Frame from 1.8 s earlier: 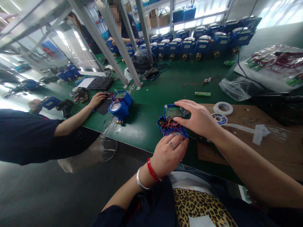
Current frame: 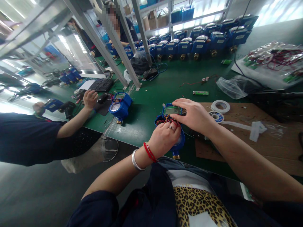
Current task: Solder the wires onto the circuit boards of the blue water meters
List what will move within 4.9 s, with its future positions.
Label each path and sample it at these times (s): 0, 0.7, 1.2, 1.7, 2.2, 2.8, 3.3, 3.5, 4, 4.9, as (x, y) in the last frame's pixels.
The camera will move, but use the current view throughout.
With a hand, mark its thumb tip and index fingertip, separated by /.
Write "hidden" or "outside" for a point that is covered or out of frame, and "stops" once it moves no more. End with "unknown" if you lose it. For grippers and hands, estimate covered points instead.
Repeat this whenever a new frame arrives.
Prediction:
LCD circuit board in blue tray: (172, 110) (171, 117) (171, 118) (171, 117) (168, 119) (161, 115) (171, 109) (173, 108) (172, 108) (176, 110)
left hand: (177, 130)/(178, 126) (166, 140)/(170, 136) (168, 139)/(172, 135) (165, 139)/(170, 133) (166, 129)/(167, 111) (163, 128)/(158, 115) (164, 117)/(157, 102) (173, 128)/(166, 121) (160, 123)/(159, 117) (173, 131)/(176, 127)
right hand: (172, 114)/(170, 105) (174, 123)/(169, 111) (175, 124)/(170, 114) (174, 123)/(168, 116) (172, 121)/(166, 117) (172, 110)/(164, 110) (175, 107)/(174, 110) (178, 107)/(179, 105) (179, 111)/(179, 98) (184, 115)/(183, 102)

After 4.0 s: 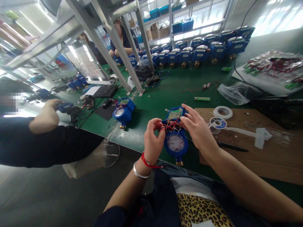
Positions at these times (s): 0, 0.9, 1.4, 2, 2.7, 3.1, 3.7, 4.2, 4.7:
LCD circuit board in blue tray: (175, 114) (179, 116) (181, 116) (176, 119) (174, 121) (174, 121) (174, 119) stops
left hand: (163, 128)/(162, 123) (176, 136)/(179, 133) (177, 133)/(178, 132) (178, 136)/(179, 136) (174, 137)/(174, 138) (171, 138)/(169, 130) (167, 134)/(171, 134) (169, 115)/(169, 116) (167, 114)/(171, 113)
right hand: (181, 117)/(182, 105) (187, 121)/(186, 108) (188, 121)/(188, 108) (181, 121)/(180, 110) (182, 119)/(177, 111) (181, 118)/(177, 110) (181, 116)/(178, 110) (179, 115)/(173, 110) (178, 115)/(175, 111)

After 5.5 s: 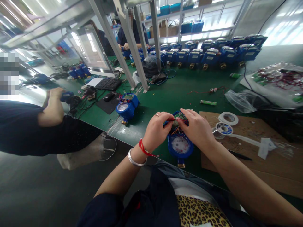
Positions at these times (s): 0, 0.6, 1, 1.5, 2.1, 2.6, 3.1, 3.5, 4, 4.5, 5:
LCD circuit board in blue tray: (178, 120) (178, 120) (177, 120) (175, 119) (176, 121) (173, 117) (170, 117) (170, 117) (174, 115) (182, 116) (183, 119)
left hand: (171, 122)/(174, 121) (172, 118)/(178, 117) (166, 122)/(171, 115) (167, 111)/(172, 109) (170, 110)/(172, 109) (172, 115)/(173, 112) (165, 116)/(165, 107) (166, 114)/(167, 107) (171, 111)/(170, 101) (173, 127)/(178, 125) (172, 134)/(180, 133)
right hand: (179, 120)/(181, 109) (179, 120)/(181, 109) (183, 119)/(179, 108) (177, 113)/(171, 107) (177, 113)/(172, 111) (179, 109)/(172, 105) (181, 109)/(173, 107) (184, 114)/(183, 123) (184, 115)/(181, 117) (192, 115)/(189, 116) (192, 116)/(190, 107)

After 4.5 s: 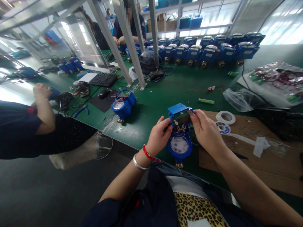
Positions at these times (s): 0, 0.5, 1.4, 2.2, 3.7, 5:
LCD circuit board in blue tray: (180, 115) (182, 119) (179, 121) (179, 122) (181, 123) (180, 124)
left hand: (171, 126)/(177, 125) (170, 134)/(179, 132) (168, 134)/(175, 134) (167, 133)/(174, 133) (168, 134)/(176, 135) (173, 130)/(175, 129)
right hand: (191, 115)/(188, 116) (192, 116)/(189, 106) (189, 118)/(183, 112) (189, 119)/(183, 114) (190, 122)/(187, 115) (182, 140)/(182, 138)

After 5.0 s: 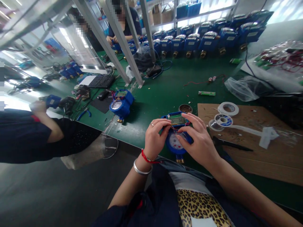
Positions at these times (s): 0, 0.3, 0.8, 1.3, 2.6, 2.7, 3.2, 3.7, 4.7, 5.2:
small metal wire snips: hidden hidden hidden hidden hidden hidden hidden hidden (207, 123) (193, 141)
left hand: (170, 127)/(172, 125) (170, 128)/(173, 126) (170, 129)/(172, 123) (179, 136)/(180, 134) (177, 137)/(182, 128) (174, 137)/(178, 134) (174, 142)/(180, 141) (175, 138)/(179, 138) stops
right hand: (179, 136)/(179, 133) (179, 136)/(176, 134) (183, 134)/(179, 134) (187, 135)/(179, 132) (189, 136)/(183, 137) (189, 136)/(183, 137) (210, 141)/(204, 132) (218, 151)/(224, 137) (206, 129)/(206, 120) (197, 147)/(191, 140)

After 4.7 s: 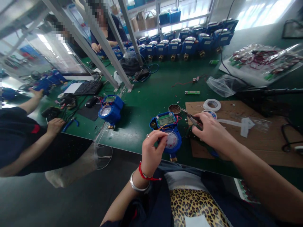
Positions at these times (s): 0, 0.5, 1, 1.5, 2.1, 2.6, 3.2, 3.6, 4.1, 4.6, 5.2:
small metal wire snips: (194, 120) (183, 138) (179, 139) (179, 139) (183, 130) (180, 131) (177, 133) (189, 123) (187, 124) (184, 133) (184, 133)
left hand: (166, 137)/(168, 137) (166, 136)/(168, 137) (165, 136)/(166, 135) (165, 136)/(166, 136) (168, 129)/(170, 130) (158, 129)/(160, 129) (161, 129)/(162, 128) (171, 130)/(175, 128) (172, 130)/(175, 130) stops
right hand: (193, 126)/(193, 118) (187, 144)/(180, 138) (183, 145)/(177, 139) (183, 144)/(177, 138) (185, 138)/(180, 130) unknown

